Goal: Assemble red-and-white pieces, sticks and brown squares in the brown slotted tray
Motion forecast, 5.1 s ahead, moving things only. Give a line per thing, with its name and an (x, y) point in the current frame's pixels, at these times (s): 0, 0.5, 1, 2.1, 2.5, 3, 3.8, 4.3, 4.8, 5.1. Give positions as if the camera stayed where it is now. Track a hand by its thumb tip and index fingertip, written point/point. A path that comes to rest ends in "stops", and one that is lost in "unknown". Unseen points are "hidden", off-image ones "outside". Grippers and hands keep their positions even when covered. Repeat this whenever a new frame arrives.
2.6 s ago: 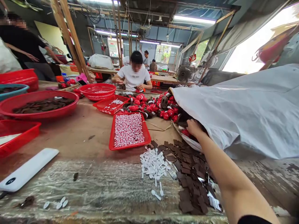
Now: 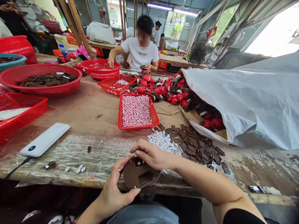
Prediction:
red figurine with brown slotted base: (141, 174) (140, 172) (139, 173) (140, 174) (141, 173) (139, 174) (141, 172) (140, 171) (136, 178) (143, 176)
bunch of red-and-white pieces: hidden hidden hidden hidden hidden hidden (149, 116) (149, 133) (148, 159) (147, 183)
left hand: (134, 183)/(127, 159) (133, 184)/(124, 157) (131, 185)/(125, 158) (131, 188)/(127, 161) (132, 187)/(127, 160) (133, 187)/(128, 161) (133, 184)/(129, 159) (132, 183)/(126, 157) (133, 187)/(127, 161) (134, 189)/(135, 171)
right hand: (134, 154)/(130, 155) (136, 152)/(131, 150) (142, 156)/(139, 158) (143, 120)/(142, 120) (140, 122)/(141, 121) (139, 113)/(141, 114) (146, 111)/(147, 110) (141, 127)/(137, 126) (145, 200)/(135, 171) (162, 144)/(163, 145)

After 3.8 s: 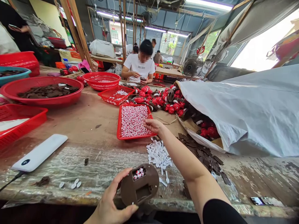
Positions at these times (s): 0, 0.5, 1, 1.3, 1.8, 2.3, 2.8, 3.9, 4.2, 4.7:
red figurine with brown slotted base: (140, 185) (139, 184) (135, 191) (141, 189) (138, 187) (143, 190) (142, 192) (142, 191) stops
bunch of red-and-white pieces: (138, 174) (137, 172) (140, 175) (141, 177) (139, 174) (143, 178) stops
bunch of red-and-white pieces: (147, 125) (147, 142) (147, 170) (146, 196) (142, 195) (146, 199) (145, 201) (145, 201) stops
small white plastic stick: hidden hidden hidden hidden (143, 191) (145, 198) stops
brown square cover: hidden hidden hidden hidden hidden hidden hidden (176, 167) (169, 171) (159, 176)
left hand: (131, 199)/(127, 171) (130, 197)/(124, 168) (131, 202)/(125, 172) (132, 204)/(133, 183) (132, 202)/(132, 180) (131, 205)/(134, 187) (133, 205)/(134, 185) (134, 204)/(133, 181) (134, 202)/(134, 178) (136, 204)/(135, 180)
right hand: (144, 120)/(145, 120) (140, 137)/(136, 135) (145, 216)/(134, 184) (160, 153)/(161, 155) (148, 202)/(146, 200) (185, 161)/(185, 158) (181, 158)/(180, 154) (179, 166)/(176, 162) (174, 175)/(169, 170) (165, 183)/(161, 179)

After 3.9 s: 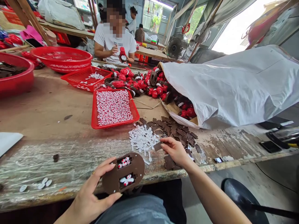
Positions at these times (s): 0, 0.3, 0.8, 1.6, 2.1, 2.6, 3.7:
bunch of red-and-white pieces: (127, 180) (128, 179) (128, 179) (130, 180) (127, 180) (130, 175) (130, 176)
small white plastic stick: (126, 180) (127, 178) (127, 179) (129, 180) (127, 180) (130, 174) (129, 176)
brown square cover: (158, 146) (150, 151) (139, 157) (129, 162) (125, 163) (128, 159) (125, 161)
brown square cover: hidden hidden hidden hidden (169, 141) (151, 148) (142, 166)
left hand: (116, 185)/(113, 166) (116, 184)/(113, 164) (117, 186)/(114, 165) (119, 188)/(121, 169) (115, 186)/(118, 168) (120, 190)/(120, 164) (119, 182)/(120, 165)
right hand: (160, 145)/(159, 141) (155, 154)/(149, 150) (145, 162)/(141, 159) (130, 161)/(125, 155) (168, 141)/(167, 139) (153, 147)/(151, 136) (146, 170)/(141, 163)

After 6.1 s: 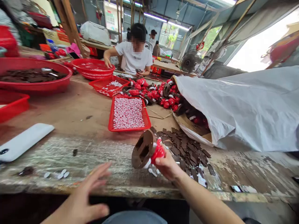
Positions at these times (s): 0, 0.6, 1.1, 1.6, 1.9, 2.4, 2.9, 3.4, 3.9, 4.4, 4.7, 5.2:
red figurine with brown slotted base: (145, 149) (132, 180) (130, 177) (133, 179) (131, 177) (130, 178) (130, 177) (129, 177) (131, 178) (132, 178) (132, 177) (129, 176)
bunch of red-and-white pieces: hidden hidden (139, 116) (141, 117) (137, 121) (129, 166) (131, 166) (129, 166) (131, 167) (132, 167) (132, 167) (129, 165)
right hand: (155, 162)/(154, 144) (127, 120)/(131, 117) (138, 113)/(137, 111) (144, 108)/(139, 111) (136, 120)/(136, 117) (134, 160)/(125, 152) (136, 126)/(134, 123) (132, 127)/(130, 128) (145, 124)/(140, 125) (128, 119)/(131, 121) (140, 112)/(138, 114) (140, 115)/(138, 113)

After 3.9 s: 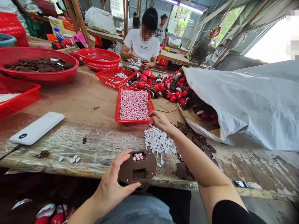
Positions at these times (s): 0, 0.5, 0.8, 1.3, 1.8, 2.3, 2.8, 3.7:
red figurine with brown slotted base: (138, 167) (138, 168) (138, 167) (136, 165) (130, 165) (132, 163) (136, 167) (137, 164)
bunch of red-and-white pieces: hidden hidden (147, 109) hidden hidden hidden (135, 176) (140, 171)
left hand: (135, 176)/(129, 156) (133, 177)/(130, 157) (133, 176)/(130, 156) (132, 176)/(129, 155) (135, 177)/(125, 149) (135, 175)/(127, 149) (131, 176)/(125, 155) (136, 173)/(128, 160)
right hand: (152, 117)/(147, 117) (135, 111)/(137, 113) (147, 105)/(145, 107) (147, 108)/(145, 106) (135, 180)/(120, 177) (132, 206)/(118, 172) (165, 145)/(162, 142) (158, 159)/(149, 155)

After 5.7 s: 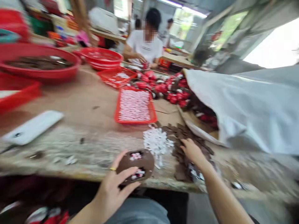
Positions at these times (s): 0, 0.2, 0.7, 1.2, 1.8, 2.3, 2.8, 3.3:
red figurine with brown slotted base: (135, 167) (139, 168) (140, 170) (139, 171) (142, 174) (141, 178) (141, 174) (140, 172)
bunch of red-and-white pieces: (135, 156) (140, 158) (141, 160) (141, 161) hidden hidden hidden hidden
bunch of red-and-white pieces: (137, 174) (142, 176) (142, 178) (142, 179) (145, 182) (144, 185) (145, 181) (143, 180)
small white plastic stick: hidden (141, 174) (142, 177) (142, 178) (145, 180) (143, 183) (144, 179) (143, 178)
brown square cover: hidden hidden (175, 151) (169, 162) (144, 163) (142, 166) (141, 163) (141, 161)
brown square cover: hidden hidden hidden hidden hidden hidden (185, 150) (167, 161)
left hand: (135, 176)/(138, 168) (136, 177)/(133, 167) (138, 180)/(132, 165) (138, 181)/(130, 165) (142, 187)/(133, 168) (141, 187)/(140, 169) (140, 183)/(138, 165) (138, 181)/(137, 165)
right hand: (181, 147)/(181, 145) (185, 148)/(182, 146) (177, 154)/(176, 154) (171, 167)/(169, 165) (149, 170)/(143, 167) (146, 163)/(143, 159) (183, 153)/(180, 146) (169, 167)/(168, 166)

